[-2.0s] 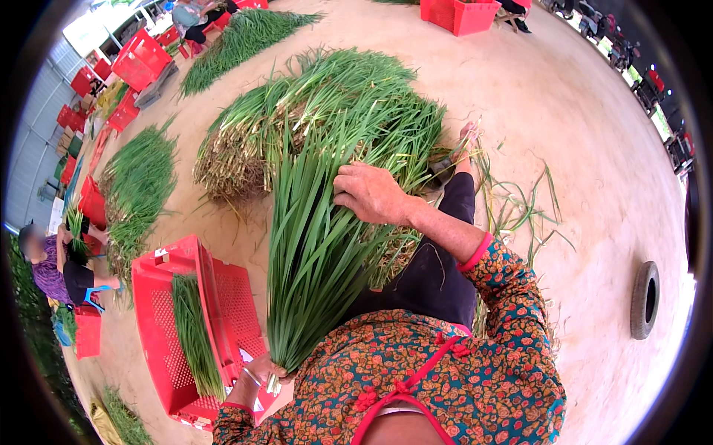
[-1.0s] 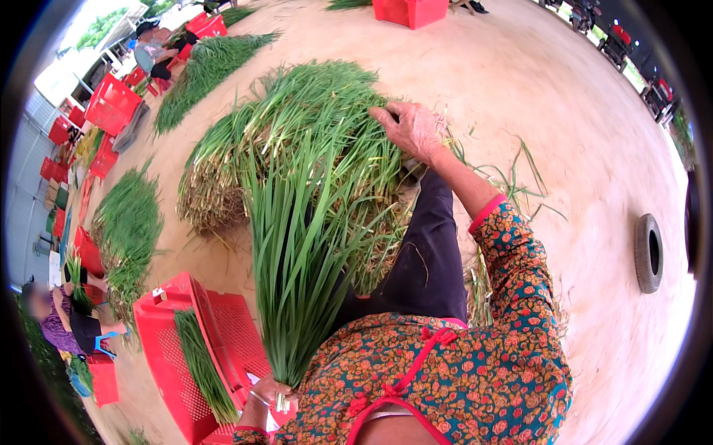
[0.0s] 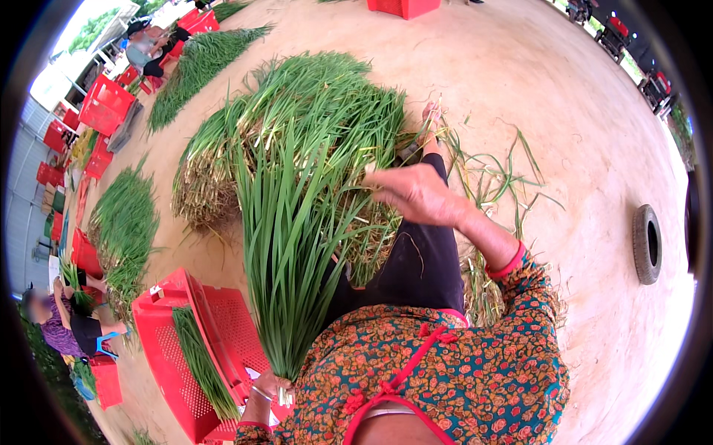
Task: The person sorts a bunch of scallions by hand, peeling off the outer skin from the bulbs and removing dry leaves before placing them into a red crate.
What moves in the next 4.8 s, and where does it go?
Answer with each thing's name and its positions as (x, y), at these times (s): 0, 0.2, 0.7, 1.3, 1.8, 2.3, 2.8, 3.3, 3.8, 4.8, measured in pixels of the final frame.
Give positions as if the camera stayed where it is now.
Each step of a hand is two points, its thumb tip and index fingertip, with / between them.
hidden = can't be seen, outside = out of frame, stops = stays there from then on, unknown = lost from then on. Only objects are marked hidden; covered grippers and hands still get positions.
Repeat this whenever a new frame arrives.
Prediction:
bunch of green scallions: (287, 270) (287, 270) (288, 265) (263, 235) (329, 192) (271, 219) (297, 286) (301, 285) (293, 288) (292, 283)
left hand: (291, 383)/(293, 369) (291, 383)/(292, 369) (293, 383)/(295, 367) (290, 324)/(284, 304) (289, 274)/(272, 226) (280, 314)/(288, 272) (305, 380)/(304, 350) (307, 375)/(307, 347) (306, 386)/(303, 357) (301, 381)/(311, 357)
right hand: (376, 198)/(371, 183) (365, 214)/(359, 206) (339, 176)/(334, 178) (380, 228)/(372, 191) (320, 187)/(303, 190) (257, 267)/(252, 254) (378, 186)/(381, 176) (322, 238)/(315, 224) (343, 205)/(352, 221) (304, 196)/(309, 197)

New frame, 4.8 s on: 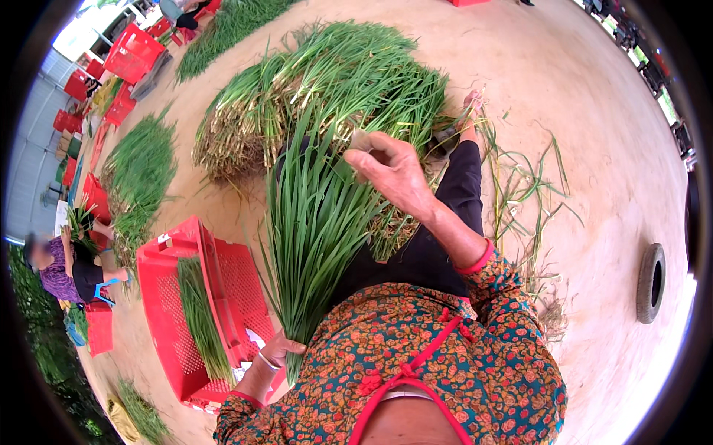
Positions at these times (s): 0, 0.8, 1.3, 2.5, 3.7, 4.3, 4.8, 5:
bunch of green scallions: (312, 247) (307, 244) (307, 243) (315, 246) (321, 252) (324, 263) (325, 269) (323, 270)
left hand: (304, 350)/(317, 326) (301, 354)/(313, 325) (311, 347)/(310, 316) (306, 350)/(313, 327) (311, 349)/(310, 321) (291, 360)/(294, 336) stops
right hand: (350, 156)/(353, 158) (322, 162)/(319, 169) (347, 167)/(355, 163) (374, 119)/(372, 124) (404, 148)/(405, 150) (463, 143)/(464, 137) (320, 204)/(323, 193) (327, 205)/(321, 198)

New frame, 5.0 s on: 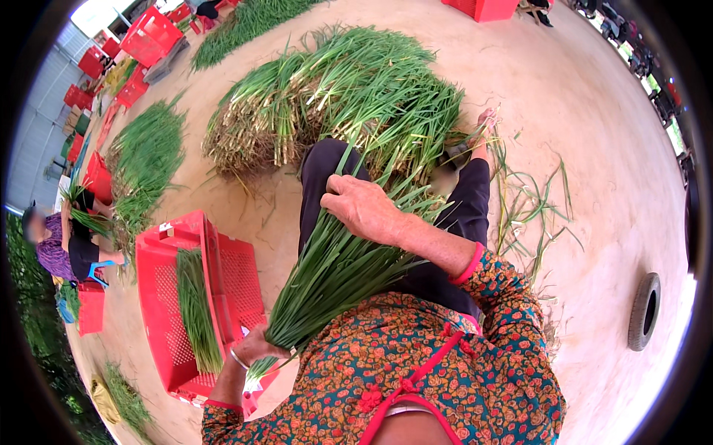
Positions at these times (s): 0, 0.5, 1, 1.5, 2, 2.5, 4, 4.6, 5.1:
bunch of green scallions: (325, 275) (325, 269) (319, 274) (320, 273) (320, 277) (315, 267) (283, 252) (288, 249) (290, 248)
left hand: (289, 358)/(292, 338) (287, 358)/(290, 341) (284, 370)/(288, 345) (286, 368)/(291, 339) (293, 367)/(295, 340) (290, 365)/(294, 339) (305, 351)/(306, 321) (299, 348)/(309, 319) (303, 347)/(312, 315)
right hand: (338, 211)/(333, 204) (352, 187)/(353, 183) (400, 152)/(385, 138) (369, 128)/(369, 129) (398, 106)/(399, 117) (385, 135)/(384, 145) (411, 134)/(431, 140) (337, 179)/(333, 172) (363, 189)/(358, 183)

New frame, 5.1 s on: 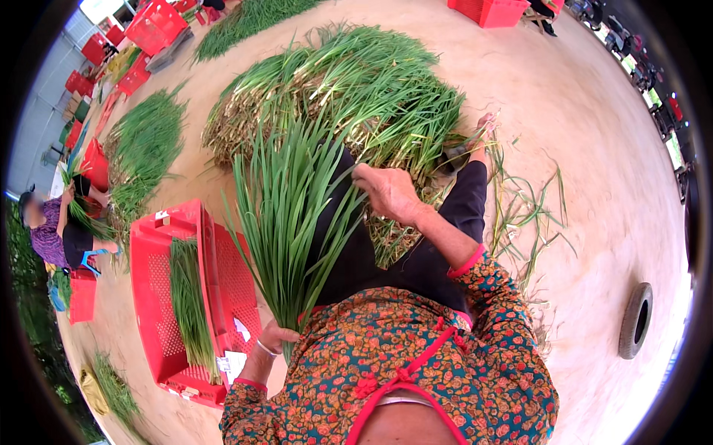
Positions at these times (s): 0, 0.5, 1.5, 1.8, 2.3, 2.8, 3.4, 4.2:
right hand: (365, 183)/(360, 177) (332, 213)/(339, 204) (363, 204)/(369, 199) (374, 195)/(375, 190) (346, 214)/(353, 208) (370, 220)/(368, 205) (387, 173)/(386, 171) (383, 155)/(390, 153)

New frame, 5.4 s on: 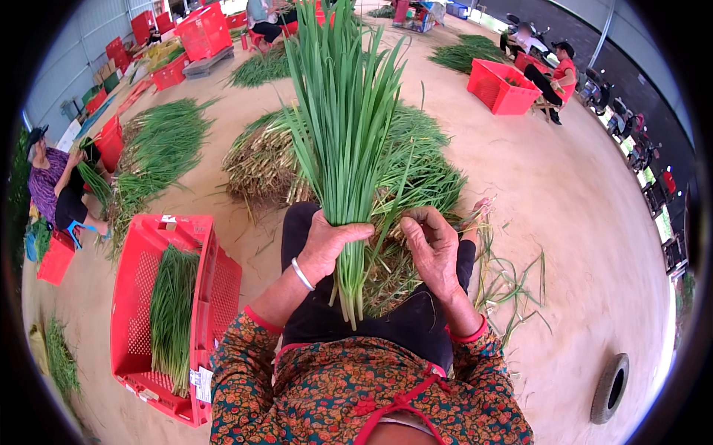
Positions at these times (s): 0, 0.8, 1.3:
bunch of green scallions: (346, 167) (401, 163) (350, 190)
left hand: (372, 230)/(367, 214) (402, 247)/(394, 233) (366, 195)/(372, 198)
right hand: (403, 225)/(404, 218) (387, 184)/(394, 182) (394, 247)/(402, 222)

